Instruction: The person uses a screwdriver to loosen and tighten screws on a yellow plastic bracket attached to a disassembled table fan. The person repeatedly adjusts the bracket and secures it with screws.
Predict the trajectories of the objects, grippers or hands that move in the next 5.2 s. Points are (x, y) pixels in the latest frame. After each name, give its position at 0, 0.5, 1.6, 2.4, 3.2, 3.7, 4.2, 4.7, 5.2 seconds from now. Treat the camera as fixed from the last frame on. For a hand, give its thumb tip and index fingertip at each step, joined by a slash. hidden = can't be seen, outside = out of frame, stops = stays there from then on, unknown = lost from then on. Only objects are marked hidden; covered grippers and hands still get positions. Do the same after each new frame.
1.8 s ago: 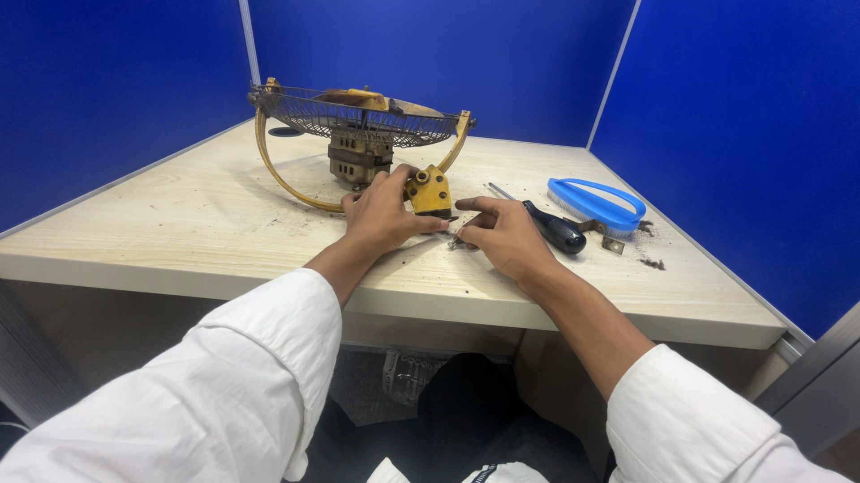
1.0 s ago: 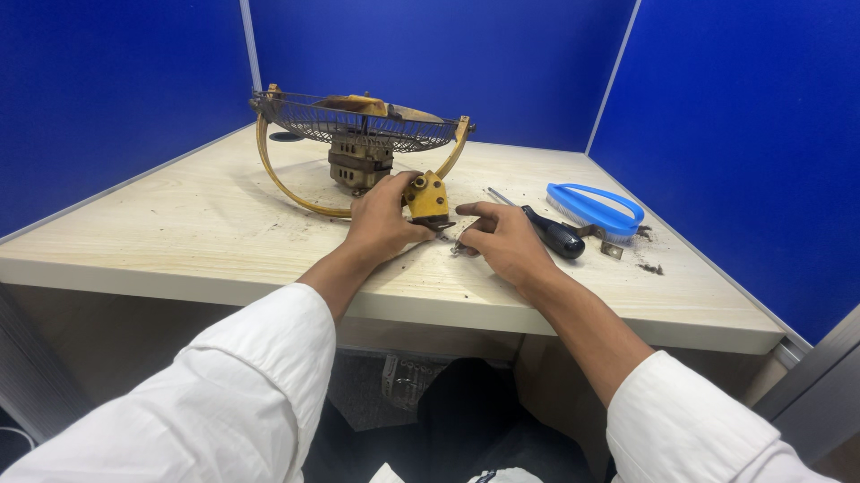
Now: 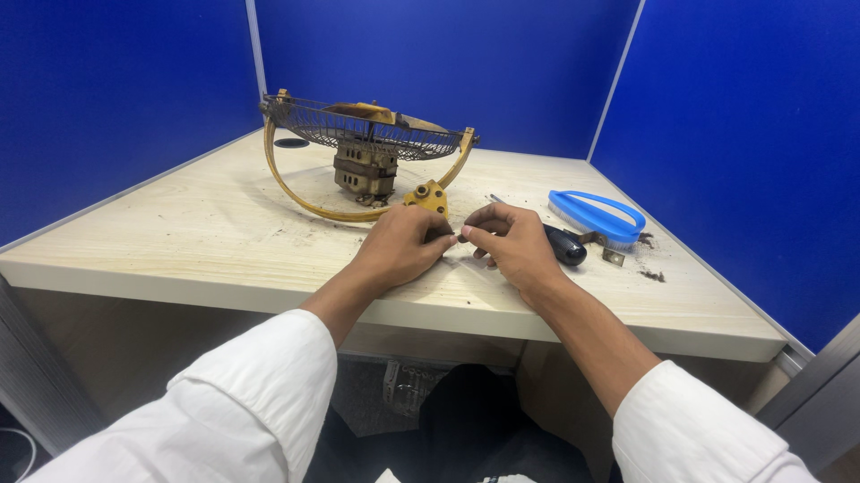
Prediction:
small metal screw: (457, 237) (459, 236) (470, 235) (453, 206) (446, 197) (442, 203) (464, 196) (465, 212) (454, 220)
left hand: (454, 240)/(442, 242) (457, 244)/(441, 240) (390, 201)/(388, 206) (405, 220)/(397, 224) (411, 218)/(407, 236) (411, 219)/(405, 230) (426, 219)/(407, 238) (435, 225)/(411, 235) (437, 222)/(423, 231)
right hand: (464, 232)/(465, 230) (464, 232)/(464, 231) (473, 230)/(473, 225) (455, 209)/(463, 201) (448, 200)/(455, 195) (445, 206)/(448, 198) (466, 194)/(470, 184) (466, 208)/(466, 193) (458, 222)/(449, 203)

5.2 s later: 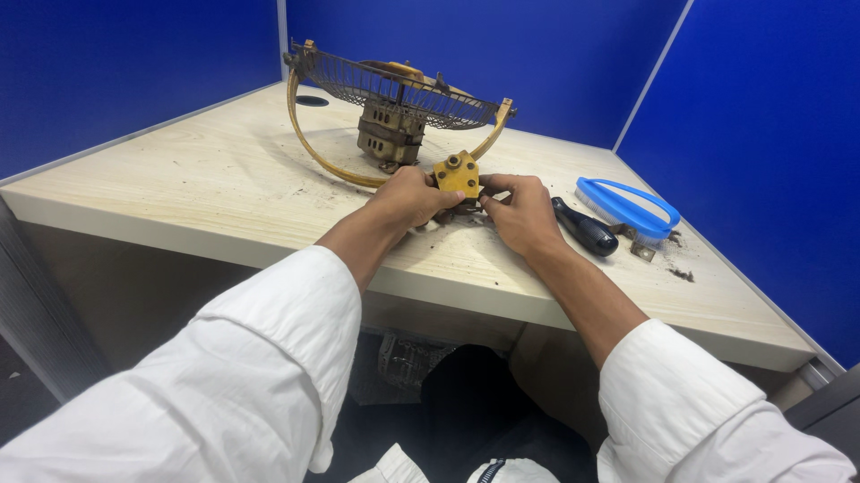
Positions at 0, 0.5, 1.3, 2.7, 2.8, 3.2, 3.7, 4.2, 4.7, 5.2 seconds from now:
yellow table fan with wire guard and bracket: (395, 129) (394, 128) (396, 129) (401, 111) (402, 110) (403, 107) (382, 97) stops
small metal screw: (480, 196) (481, 180) (479, 173) hidden hidden hidden hidden hidden hidden hidden
left hand: (462, 197)/(446, 205) (461, 196)/(445, 198) (463, 200)/(439, 205) (454, 173)/(442, 166) (453, 171)/(439, 165) (447, 179)/(413, 147) (429, 145)/(404, 96) (430, 146)/(387, 102) (438, 155)/(389, 111) (442, 162)/(393, 113)
right hand: (483, 199)/(476, 179) (484, 176)/(490, 165) (484, 172)/(491, 167) (497, 187)/(470, 175) (495, 192)/(470, 171) (481, 197)/(460, 162) (492, 187)/(467, 167) (478, 198)/(467, 191) (475, 213)/(461, 208) (473, 214)/(463, 205)

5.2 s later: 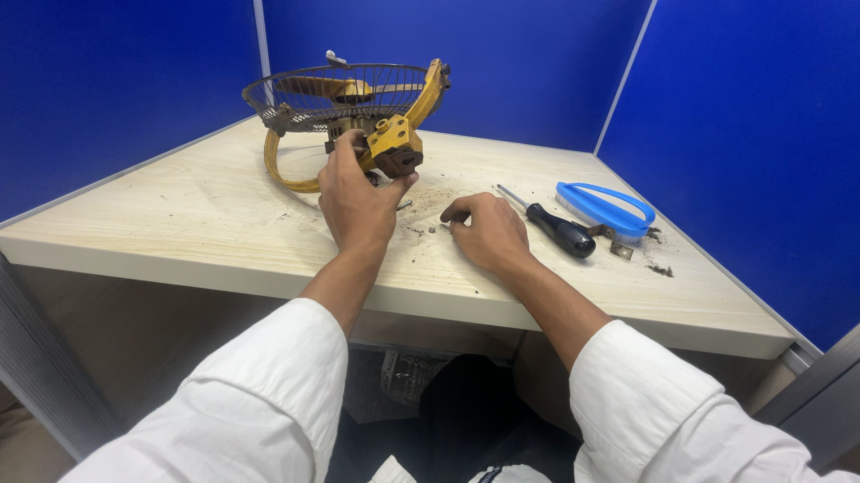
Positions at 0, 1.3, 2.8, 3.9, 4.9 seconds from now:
yellow table fan with wire guard and bracket: (352, 129) (375, 148) stops
small metal screw: hidden (447, 183) (467, 203) (440, 187) (440, 186)
left hand: (419, 181)/(366, 138) (438, 236)/(404, 191) (434, 195)/(394, 183) (427, 183)/(420, 199) (435, 179)/(437, 199)
right hand: (455, 227)/(445, 220) (451, 186)/(448, 174) (472, 197)/(478, 180) (442, 186)/(453, 183) (443, 189)/(454, 188)

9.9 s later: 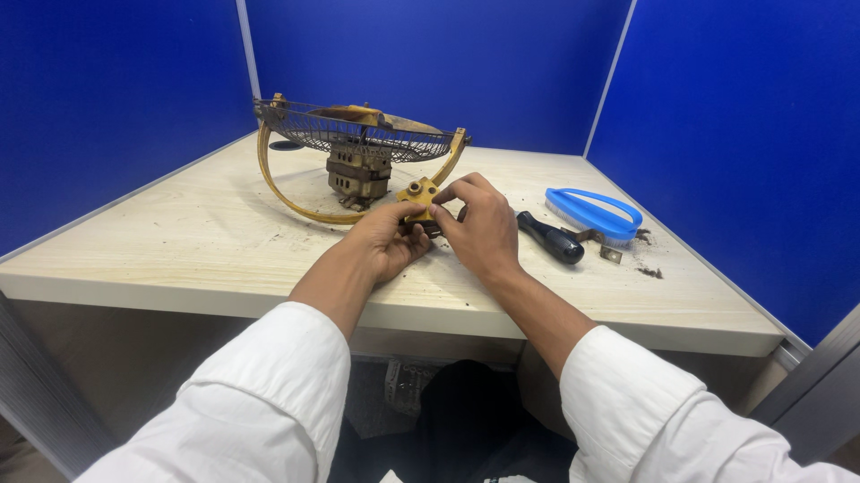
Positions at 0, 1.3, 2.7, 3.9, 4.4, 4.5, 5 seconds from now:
black-handled screwdriver: (539, 231) (539, 231) (498, 154) (417, 128) (414, 141) (414, 144) (396, 145)
left hand: (421, 204)/(421, 211) (426, 207)/(424, 214) (426, 211)/(426, 215) (427, 210)/(426, 213) (427, 209)/(427, 212) (431, 208)/(431, 209) (436, 208)/(442, 206)
right hand: (431, 208)/(439, 206) (481, 200)/(493, 192) (511, 115)/(527, 90) (401, 95)/(396, 43) (383, 139)/(389, 105) (404, 151)/(387, 109) (410, 154)/(376, 108)

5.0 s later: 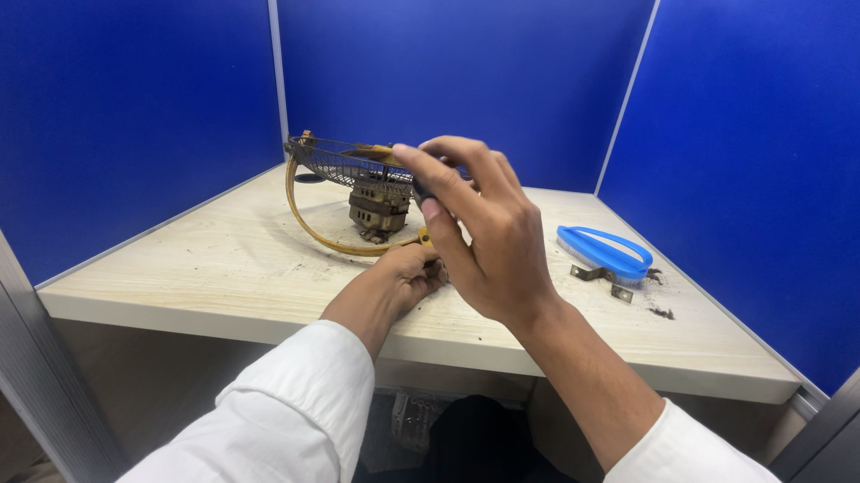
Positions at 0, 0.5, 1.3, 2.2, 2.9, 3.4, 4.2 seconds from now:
black-handled screwdriver: (426, 193) (424, 206) (418, 195) (420, 201) (417, 197) (419, 215) (441, 194)
left hand: (452, 241)/(457, 240) (458, 234)/(461, 235) (457, 236)/(463, 238) (458, 234)/(464, 237) (456, 236)/(462, 236) (453, 221)/(473, 225) (451, 239)/(460, 240)
right hand: (435, 198)/(407, 158) (436, 214)/(405, 175) (421, 202)/(395, 167) (399, 203)/(388, 167) (426, 204)/(404, 172) (395, 215)/(390, 186) (417, 197)/(398, 170)

